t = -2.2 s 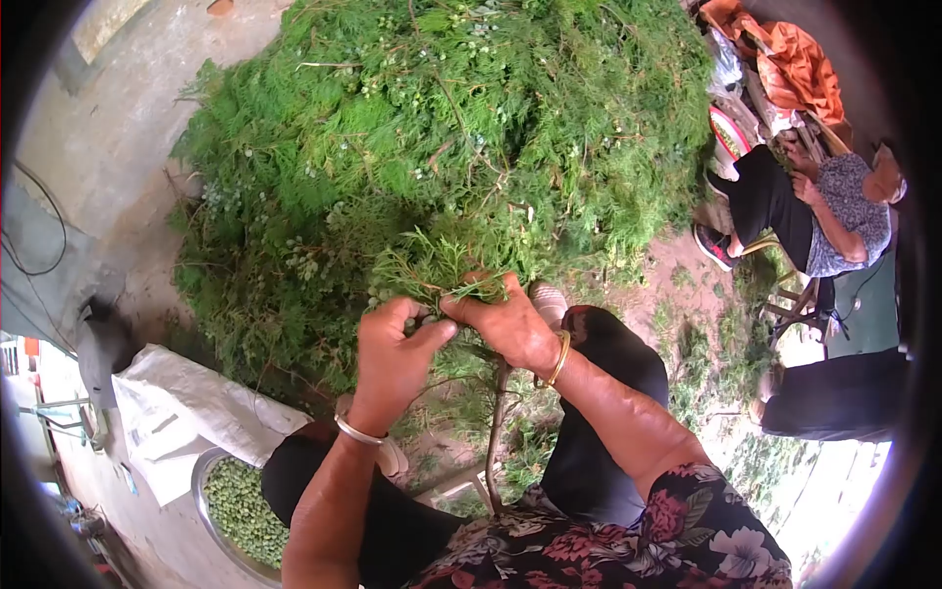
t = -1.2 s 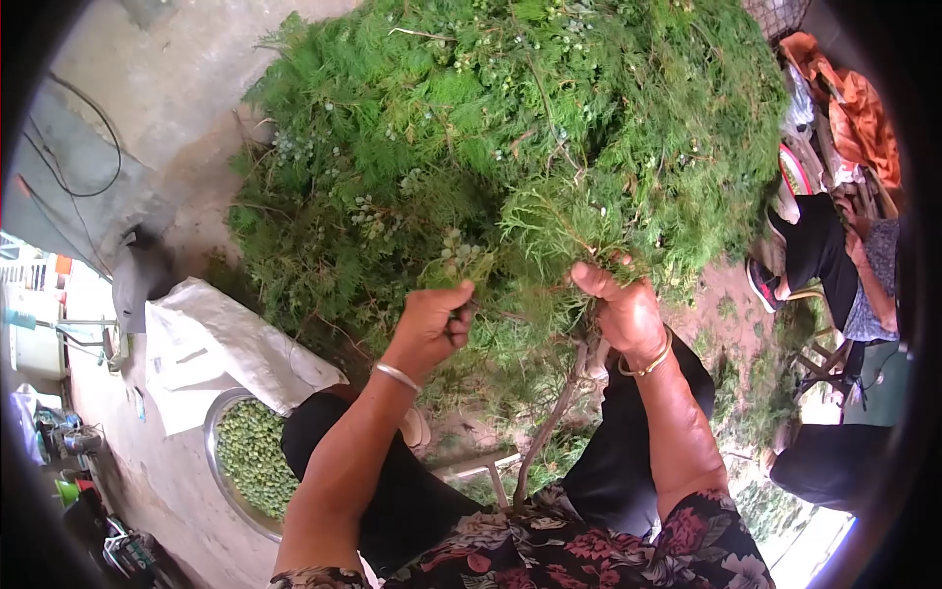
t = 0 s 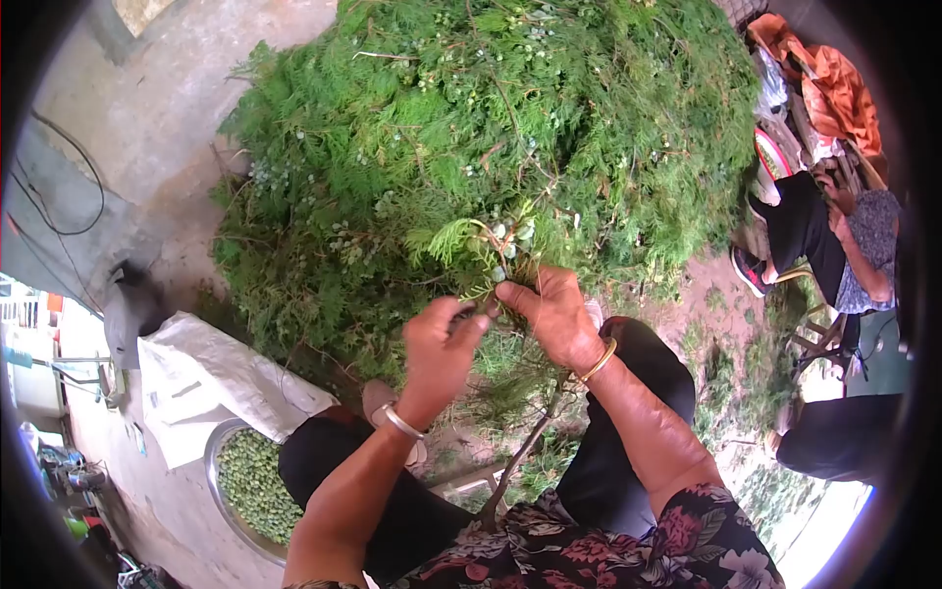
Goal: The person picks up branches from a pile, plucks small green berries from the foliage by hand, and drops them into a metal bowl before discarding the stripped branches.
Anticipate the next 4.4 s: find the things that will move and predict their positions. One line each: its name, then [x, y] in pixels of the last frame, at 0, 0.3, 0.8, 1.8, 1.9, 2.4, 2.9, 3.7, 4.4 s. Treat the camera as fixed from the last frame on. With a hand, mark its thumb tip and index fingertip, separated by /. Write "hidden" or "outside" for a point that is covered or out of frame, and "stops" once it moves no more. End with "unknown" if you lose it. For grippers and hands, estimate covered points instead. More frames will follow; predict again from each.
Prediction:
cypress branch with woody stem: [508, 317] [494, 329] [495, 331] [487, 344] [488, 345] [486, 348] [488, 347] [490, 345] [505, 338]
handful of green berries: hidden hidden [390, 305] hidden hidden hidden hidden [446, 333] [405, 325]
left hand: [488, 320]/[483, 320] [475, 306]/[465, 287] [375, 275]/[401, 287] [470, 300]/[458, 308] [475, 302]/[460, 301] [467, 313]/[463, 310] [441, 294]/[446, 300] [455, 298]/[459, 306] [398, 298]/[416, 309]
right hand: [498, 293]/[497, 296] [489, 308]/[485, 309] [485, 320]/[487, 322] [500, 326]/[490, 315] [498, 327]/[490, 319] [497, 329]/[493, 327] [485, 318]/[492, 325] [492, 316]/[496, 316] [512, 298]/[517, 298]

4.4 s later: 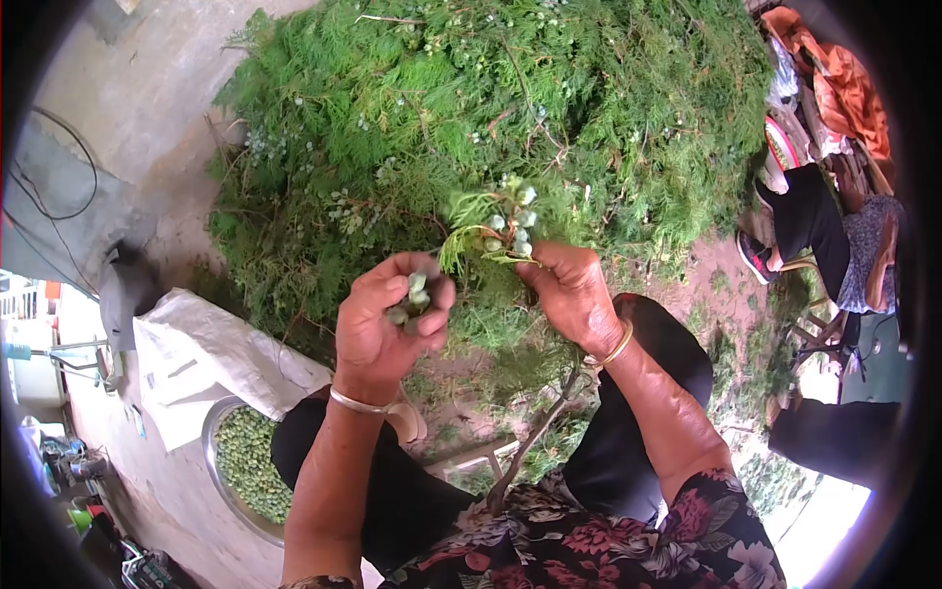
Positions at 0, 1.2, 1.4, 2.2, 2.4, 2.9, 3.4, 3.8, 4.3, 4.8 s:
cypress branch with woody stem: [518, 312] [496, 351] [491, 347] [497, 333] [501, 333] [502, 336] [501, 339] [504, 342] [504, 346] [499, 354]
handful of green berries: [412, 297] [187, 414] hidden hidden hidden hidden hidden hidden hidden hidden
handful of green berries: hidden hidden hidden [458, 280] [465, 294] [456, 304] [445, 315] [446, 312] hidden hidden
left hand: [405, 267]/[425, 279] [168, 394]/[175, 391] [214, 475]/[200, 465] [460, 298]/[449, 241] [462, 320]/[454, 275] [472, 298]/[467, 292] [458, 289]/[456, 289] [454, 280]/[458, 289] [468, 319]/[461, 307] [459, 288]/[463, 294]
right hand: [526, 270]/[532, 270] [491, 270]/[498, 287] [480, 275]/[499, 301] [504, 300]/[480, 277] [509, 310]/[478, 284] [512, 323]/[485, 299] [511, 311]/[491, 298] [514, 302]/[493, 292] [510, 314]/[494, 313] [510, 308]/[498, 308]

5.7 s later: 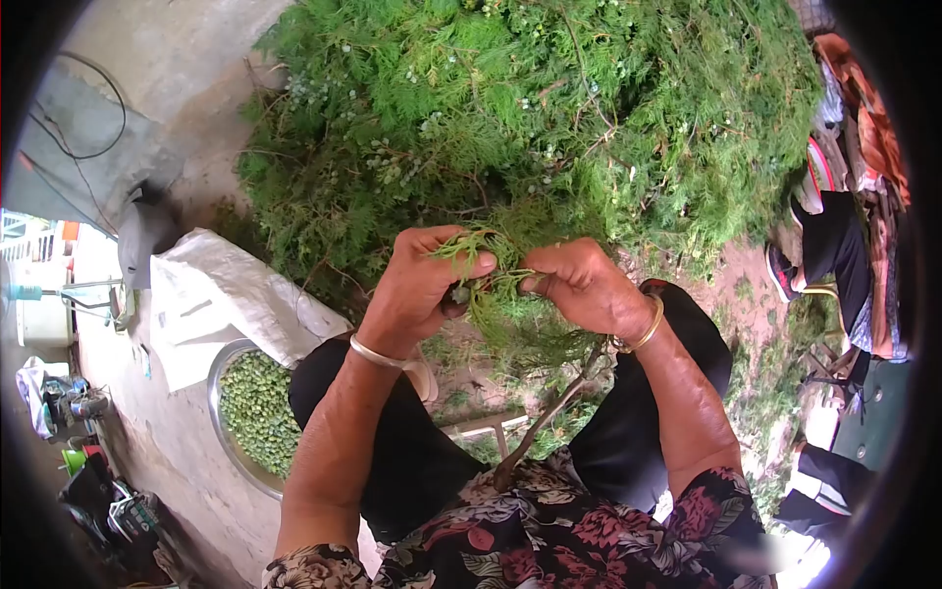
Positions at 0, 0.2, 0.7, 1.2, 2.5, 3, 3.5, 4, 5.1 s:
cypress branch with woody stem: [530, 315] [552, 303] [597, 307] [562, 296] [560, 309] [570, 301] [592, 277] [588, 275] [612, 286]
handful of green berries: [459, 294] [380, 240] hidden hidden hidden hidden hidden hidden hidden
left hand: [490, 263]/[491, 251] [374, 216]/[394, 214] [231, 401]/[233, 387] [475, 281]/[465, 228] [518, 287]/[523, 276] [536, 249]/[529, 252] [523, 219]/[528, 221] [554, 233]/[558, 233] [257, 329]/[237, 305]
right hand: [532, 284]/[536, 281] [558, 267]/[560, 268] [593, 234]/[574, 257] [556, 237]/[546, 266] [547, 254]/[562, 278] [560, 231]/[559, 256] [635, 183]/[643, 224] [614, 193]/[613, 227] [658, 170]/[623, 185]

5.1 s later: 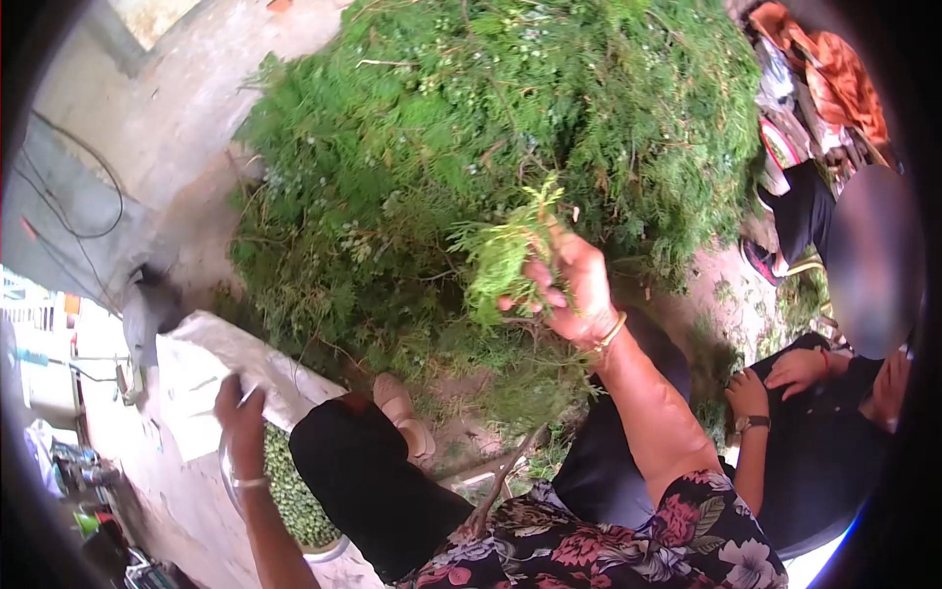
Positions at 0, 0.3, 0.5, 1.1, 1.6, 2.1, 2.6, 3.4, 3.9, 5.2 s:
cypress branch with woody stem: [530, 321] [550, 323] [571, 308] [401, 152] [510, 210] [565, 244] [543, 238] [506, 266] [509, 281] [513, 275]
handful of green berries: hidden hidden hidden hidden hidden hidden [547, 247] [414, 254] hidden [490, 291]
left hand: [258, 392]/[239, 373] [554, 388]/[544, 363] [596, 382]/[592, 385] [477, 258]/[457, 223] [450, 311]/[438, 279] [484, 356]/[467, 329] [541, 263]/[538, 222] [394, 224]/[418, 237] [485, 256]/[485, 262] [493, 267]/[493, 271]
right hand: [554, 213]/[525, 234] [579, 214]/[552, 226] [606, 211]/[581, 241] [626, 217]/[582, 221] [604, 226]/[578, 196] [605, 209]/[604, 189] [533, 272]/[536, 274] [527, 269]/[539, 287] [514, 286]/[527, 308] [522, 274]/[526, 291]

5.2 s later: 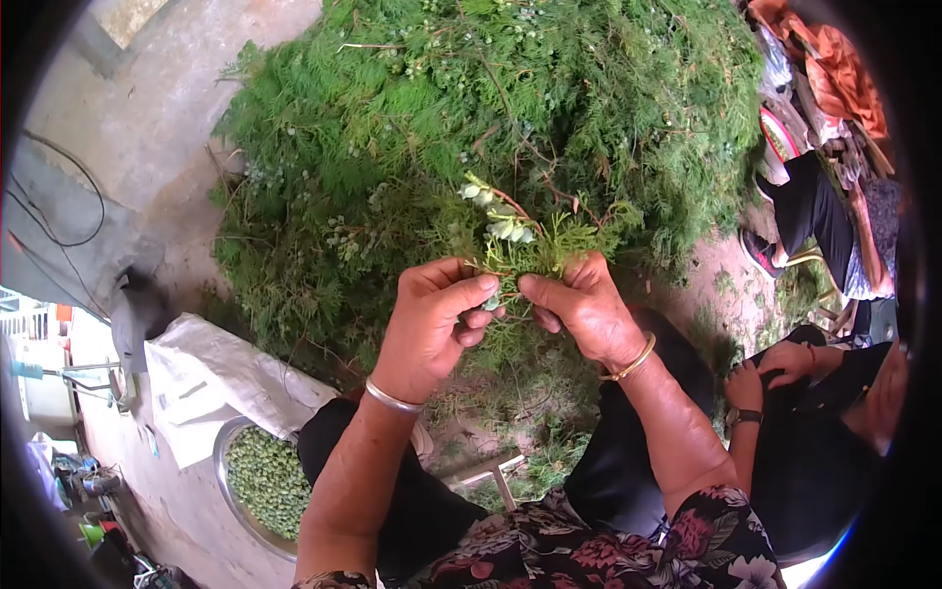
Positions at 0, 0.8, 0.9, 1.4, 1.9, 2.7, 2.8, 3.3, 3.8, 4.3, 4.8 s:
cypress branch with woody stem: [515, 283] [502, 291] [494, 287] [497, 299] [502, 298] [504, 285] [496, 287] [486, 298] [498, 303] [496, 297] [520, 298]
handful of green berries: [489, 302] [387, 280] [392, 277] hidden hidden hidden hidden hidden hidden hidden hidden
left hand: [492, 274]/[492, 278] [378, 235]/[395, 245] [384, 234]/[406, 236] [457, 262]/[463, 246] [487, 248]/[465, 235] [213, 428]/[215, 424] [251, 467]/[242, 453] [451, 271]/[431, 217] [461, 260]/[460, 244] [356, 243]/[357, 232] [455, 236]/[456, 233]
right hand: [524, 281]/[530, 301] [518, 284]/[528, 305] [509, 292]/[524, 311] [502, 302]/[518, 321] [497, 312]/[503, 325] [533, 292]/[562, 315] [531, 291]/[568, 314] [504, 305]/[529, 327] [514, 307]/[534, 316] [539, 303]/[563, 309] [524, 303]/[544, 308]

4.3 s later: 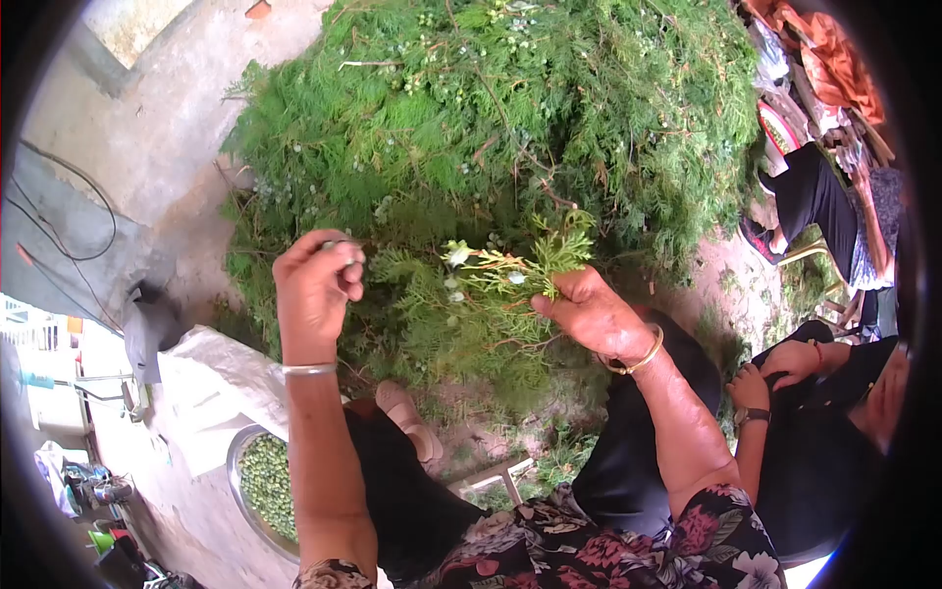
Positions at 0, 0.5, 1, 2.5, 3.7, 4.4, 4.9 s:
cypress branch with woody stem: [493, 302] [515, 303] [504, 296] [533, 275] [467, 282] [459, 283] [469, 287]
left hand: [360, 255]/[360, 244] [451, 246]/[452, 243] [456, 271]/[461, 264] [521, 361]/[521, 347] [443, 325]/[453, 302] [465, 329]/[452, 291] [453, 302]/[452, 282]
right hand: [534, 307]/[557, 312] [520, 307]/[540, 311] [522, 298]/[542, 315] [550, 233]/[555, 253] [470, 322]/[473, 326] [512, 284]/[524, 224] [479, 331]/[490, 294]

